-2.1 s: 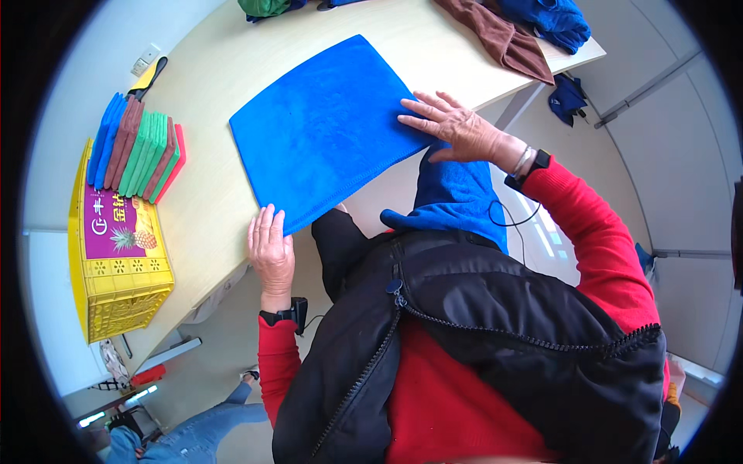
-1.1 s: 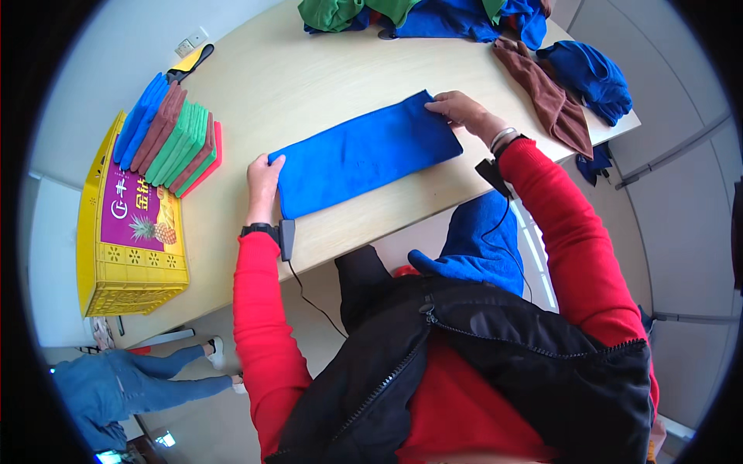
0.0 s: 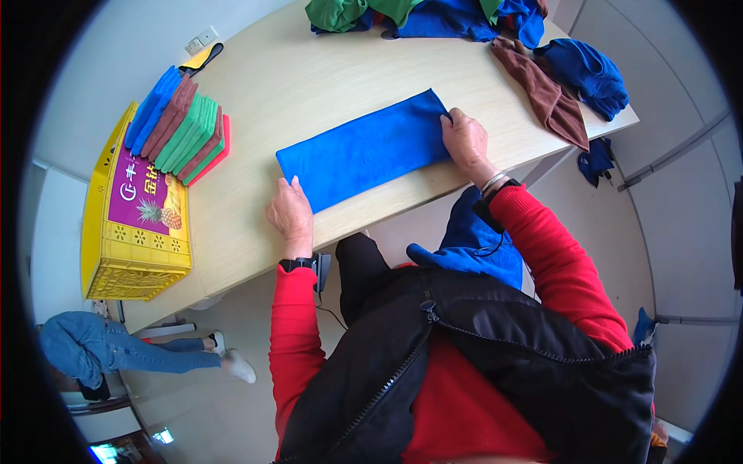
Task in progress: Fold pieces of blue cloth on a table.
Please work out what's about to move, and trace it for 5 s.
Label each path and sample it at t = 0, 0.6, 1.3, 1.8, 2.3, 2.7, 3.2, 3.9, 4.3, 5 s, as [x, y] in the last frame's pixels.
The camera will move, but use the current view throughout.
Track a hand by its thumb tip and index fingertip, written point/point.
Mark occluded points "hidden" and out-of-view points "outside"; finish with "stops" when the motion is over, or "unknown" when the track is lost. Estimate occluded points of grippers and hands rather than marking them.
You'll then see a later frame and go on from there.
blue cloth: [365, 150] [366, 153] [371, 157] [376, 152] [382, 153] [374, 158] [374, 158] [374, 158] [375, 152] [376, 168]
left hand: [295, 178]/[289, 191] [294, 181]/[285, 186] [305, 180]/[289, 169] [329, 177]/[314, 156] [339, 188]/[335, 169] outside/[532, 419] [510, 426]/[516, 405] [332, 170]/[331, 155] [330, 170]/[314, 150] [312, 206]/[291, 190]
right hand: [442, 116]/[450, 122] [442, 124]/[451, 119] [415, 133]/[416, 112] [385, 146]/[387, 119] [433, 126]/[440, 101] [377, 154]/[375, 129] unknown

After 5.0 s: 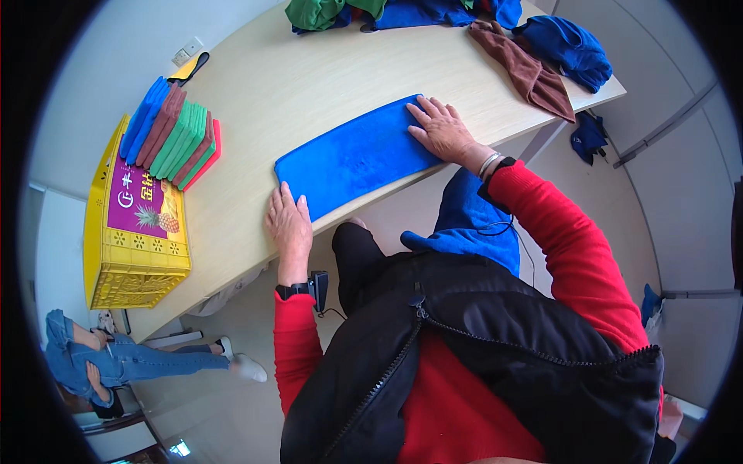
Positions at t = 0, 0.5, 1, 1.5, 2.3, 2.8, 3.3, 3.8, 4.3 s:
blue cloth: [362, 154] [370, 159] [365, 159] [345, 163] [385, 136] [387, 139] [384, 142] [380, 147] [374, 149]
left hand: [303, 197]/[281, 184] [297, 192]/[270, 187] [292, 178]/[296, 176] [271, 166]/[275, 156] [391, 116]/[380, 126] [411, 113]/[398, 128] [357, 152]/[346, 132] [361, 158]/[345, 135] [333, 121]/[331, 130]

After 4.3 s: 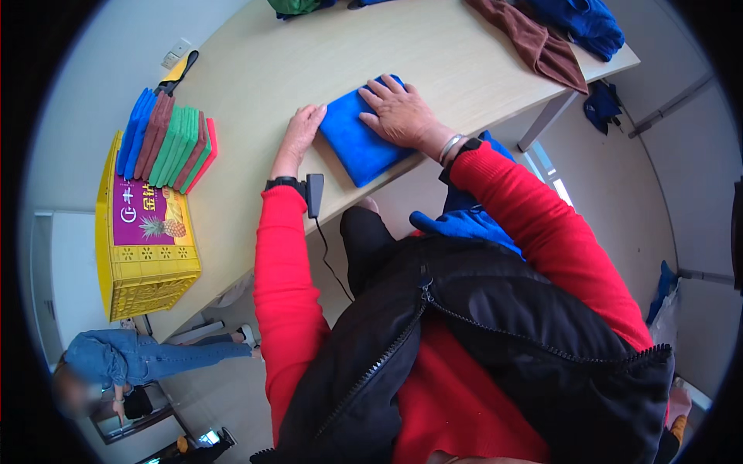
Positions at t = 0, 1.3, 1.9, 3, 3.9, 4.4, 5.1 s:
left hand: [322, 106]/[323, 115] [368, 173]/[364, 164] [361, 145]/[350, 132] unknown
right hand: [362, 115]/[365, 89] [366, 116]/[365, 89] [364, 113]/[365, 87] [387, 108]/[380, 84] [384, 113]/[382, 85] [362, 119]/[355, 94] [363, 125]/[355, 99]

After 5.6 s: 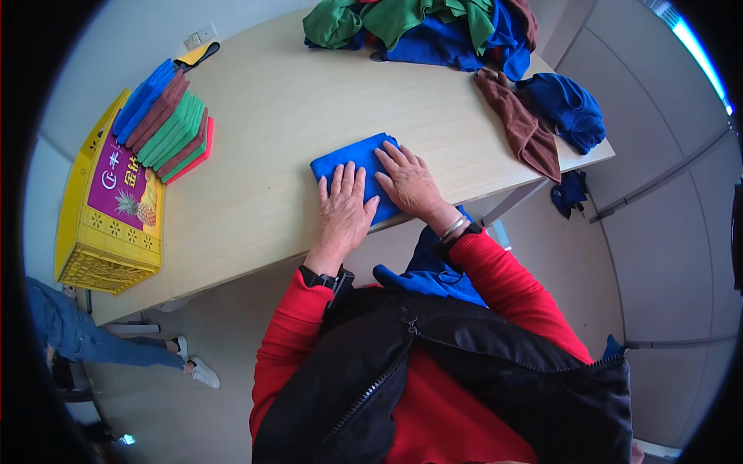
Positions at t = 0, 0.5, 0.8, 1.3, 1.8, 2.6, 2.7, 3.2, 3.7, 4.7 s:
blue cloth: [363, 181] [371, 185] [356, 186] [346, 182] [351, 184] stops
left hand: [375, 198]/[360, 168] [334, 179]/[324, 157] [315, 197]/[299, 178] [324, 190]/[316, 167] [336, 189]/[325, 164] [348, 170]/[341, 147] [354, 168]/[343, 146] [368, 207]/[352, 177] [353, 197]/[334, 174] [354, 196]/[333, 172]
right hand: [379, 176]/[381, 150] [421, 212]/[428, 184] [402, 175]/[403, 158] [335, 184]/[336, 154] [351, 164]/[359, 139] [353, 160]/[355, 139] [356, 157]/[357, 135] [380, 168]/[388, 145] [342, 191]/[335, 163] [369, 171]/[367, 146]

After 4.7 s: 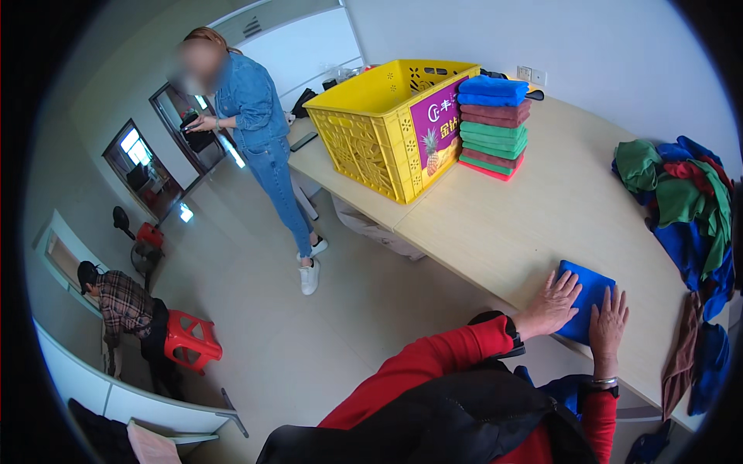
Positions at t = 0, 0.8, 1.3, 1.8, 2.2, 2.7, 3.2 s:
blue cloth: [582, 303] [583, 301] [586, 310] [587, 297] [584, 310] [565, 293] [559, 295]
left hand: [575, 312]/[579, 284] [578, 309]/[582, 280] [579, 314]/[584, 288] [580, 304]/[586, 278] [577, 315]/[580, 287] [549, 331]/[558, 290] [532, 301]/[531, 266]
right hand: [596, 306]/[608, 288] [591, 300]/[601, 283] [588, 304]/[595, 286] [608, 323]/[620, 309] [602, 350]/[612, 338] [597, 311]/[602, 300] [585, 298]/[597, 286]

